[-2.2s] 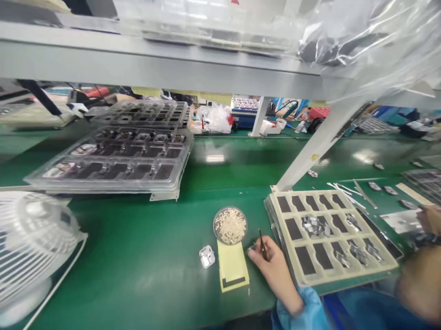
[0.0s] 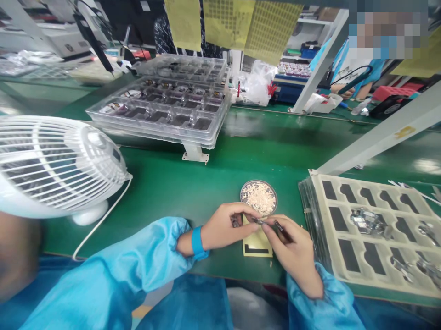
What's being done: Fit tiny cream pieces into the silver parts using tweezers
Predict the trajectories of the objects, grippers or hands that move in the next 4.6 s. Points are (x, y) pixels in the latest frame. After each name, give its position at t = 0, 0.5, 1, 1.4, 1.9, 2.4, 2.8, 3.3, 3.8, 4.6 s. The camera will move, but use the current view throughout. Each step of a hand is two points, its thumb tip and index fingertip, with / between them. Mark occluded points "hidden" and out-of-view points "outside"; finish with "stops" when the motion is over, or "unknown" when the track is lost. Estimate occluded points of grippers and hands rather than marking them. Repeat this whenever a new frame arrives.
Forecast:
black tweezers: (277, 229) (288, 228) (289, 230) (281, 232) (279, 227) (280, 226) (280, 224) (284, 223) (278, 220) (274, 227)
purple and silver square casing: hidden (232, 221) (250, 215) (255, 219) (257, 221) (257, 222) (258, 221) (258, 221) (255, 219) (254, 224)
left hand: (260, 226)/(262, 219) (232, 228)/(243, 208) (256, 230)/(256, 209) (255, 211)/(259, 212) (254, 217)/(263, 213) (254, 233)/(265, 214) (255, 230)/(265, 212) (258, 231)/(262, 212) (258, 226)/(260, 213) (258, 228)/(254, 223)
right hand: (266, 228)/(265, 224) (275, 226)/(273, 221) (271, 231)/(273, 235) (262, 230)/(265, 238) (264, 228)/(266, 238) (266, 226)/(267, 237) (265, 225)/(267, 236) (265, 224)/(268, 223) (260, 222)/(264, 218) (259, 226)/(258, 223)

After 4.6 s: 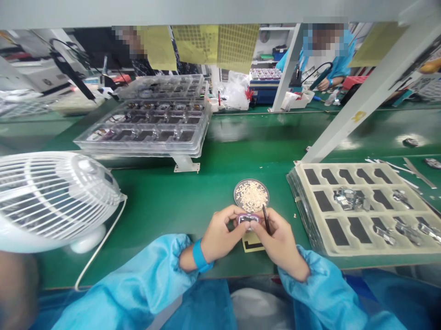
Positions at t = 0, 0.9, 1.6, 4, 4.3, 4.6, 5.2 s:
black tweezers: (266, 219) (280, 222) (273, 229) (280, 217) (284, 217) (288, 217) (295, 217)
purple and silver square casing: (248, 220) (249, 220) (246, 220) (210, 158) stops
purple and silver square casing: hidden (303, 147) (303, 147) (303, 147) (303, 147) (294, 145) (256, 187)
right hand: (252, 221)/(252, 219) (265, 223)/(262, 220) (257, 228)/(254, 224) (274, 216)/(273, 221) (281, 216)/(281, 222) (285, 223)/(284, 227) (282, 219)/(279, 217)

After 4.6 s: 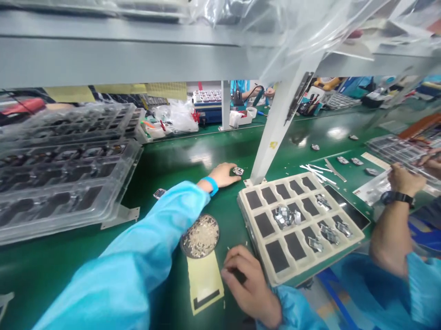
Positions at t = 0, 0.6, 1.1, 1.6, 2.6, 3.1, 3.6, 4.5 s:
black tweezers: (230, 262) (238, 258) (225, 272) (222, 270) (215, 281) (231, 273) (225, 277) (228, 278)
purple and silver square casing: (238, 171) (197, 234) (195, 270) (195, 273) (188, 290) (194, 279) (197, 275) (197, 275)
left hand: (239, 179)/(240, 172) (206, 249)/(205, 222) (193, 279)/(204, 260) (193, 275)/(204, 257) (188, 288)/(198, 278) (196, 277)/(204, 266) (195, 278)/(205, 261) (194, 280)/(205, 260)
right hand: (227, 272)/(226, 278) (226, 265)/(225, 262) (213, 276)/(209, 273) (214, 275)/(212, 275) (203, 294)/(201, 294) (219, 277)/(217, 277) (213, 279)/(206, 281) (215, 282)/(212, 281)

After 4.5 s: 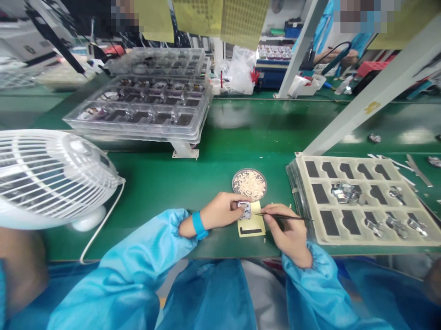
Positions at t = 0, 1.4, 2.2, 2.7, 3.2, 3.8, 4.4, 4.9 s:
black tweezers: (281, 216) (355, 196) (290, 206) (268, 200) (268, 199) (269, 196) (268, 203) (273, 204)
purple and silver square casing: (244, 210) (246, 210) (250, 200) (250, 199) (250, 198) (251, 200) (252, 202) (253, 205)
small silver circuit module: hidden (340, 192) (263, 206) (250, 200) (250, 199) (250, 200) (252, 203) (252, 205)
left hand: (243, 211)/(252, 202) (252, 198)/(250, 205) (253, 205)/(251, 191) (251, 211)/(252, 188) (250, 208)/(252, 190) (253, 209)/(253, 191) (255, 209)/(257, 195) (253, 208)/(252, 205)
right hand: (267, 216)/(266, 213) (346, 197)/(340, 186) (269, 208)/(270, 207) (253, 203)/(254, 207) (254, 201)/(255, 207) (255, 201)/(259, 196) (254, 205)/(256, 202) (254, 207)/(256, 204)

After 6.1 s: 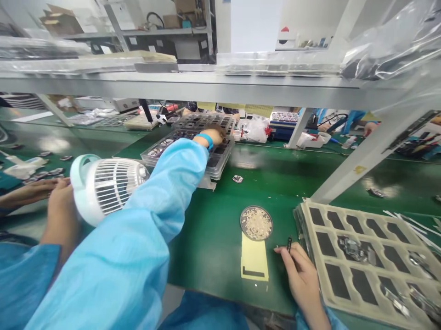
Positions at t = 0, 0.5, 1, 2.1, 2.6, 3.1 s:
black tweezers: (288, 247) (277, 258) (267, 257) (275, 256) (276, 256) (279, 256)
purple and silver square casing: hidden (237, 143) (244, 248) (246, 246) stops
left hand: (225, 140)/(227, 138) (239, 146)/(236, 139) (246, 245)/(250, 243) (247, 242)/(254, 238) (242, 245)/(254, 237) (249, 246)/(256, 237)
right hand: (282, 250)/(276, 253) (269, 260)/(267, 258) (261, 260)/(260, 259) (266, 253)/(262, 250) (267, 255)/(265, 250) (273, 257)/(272, 256)

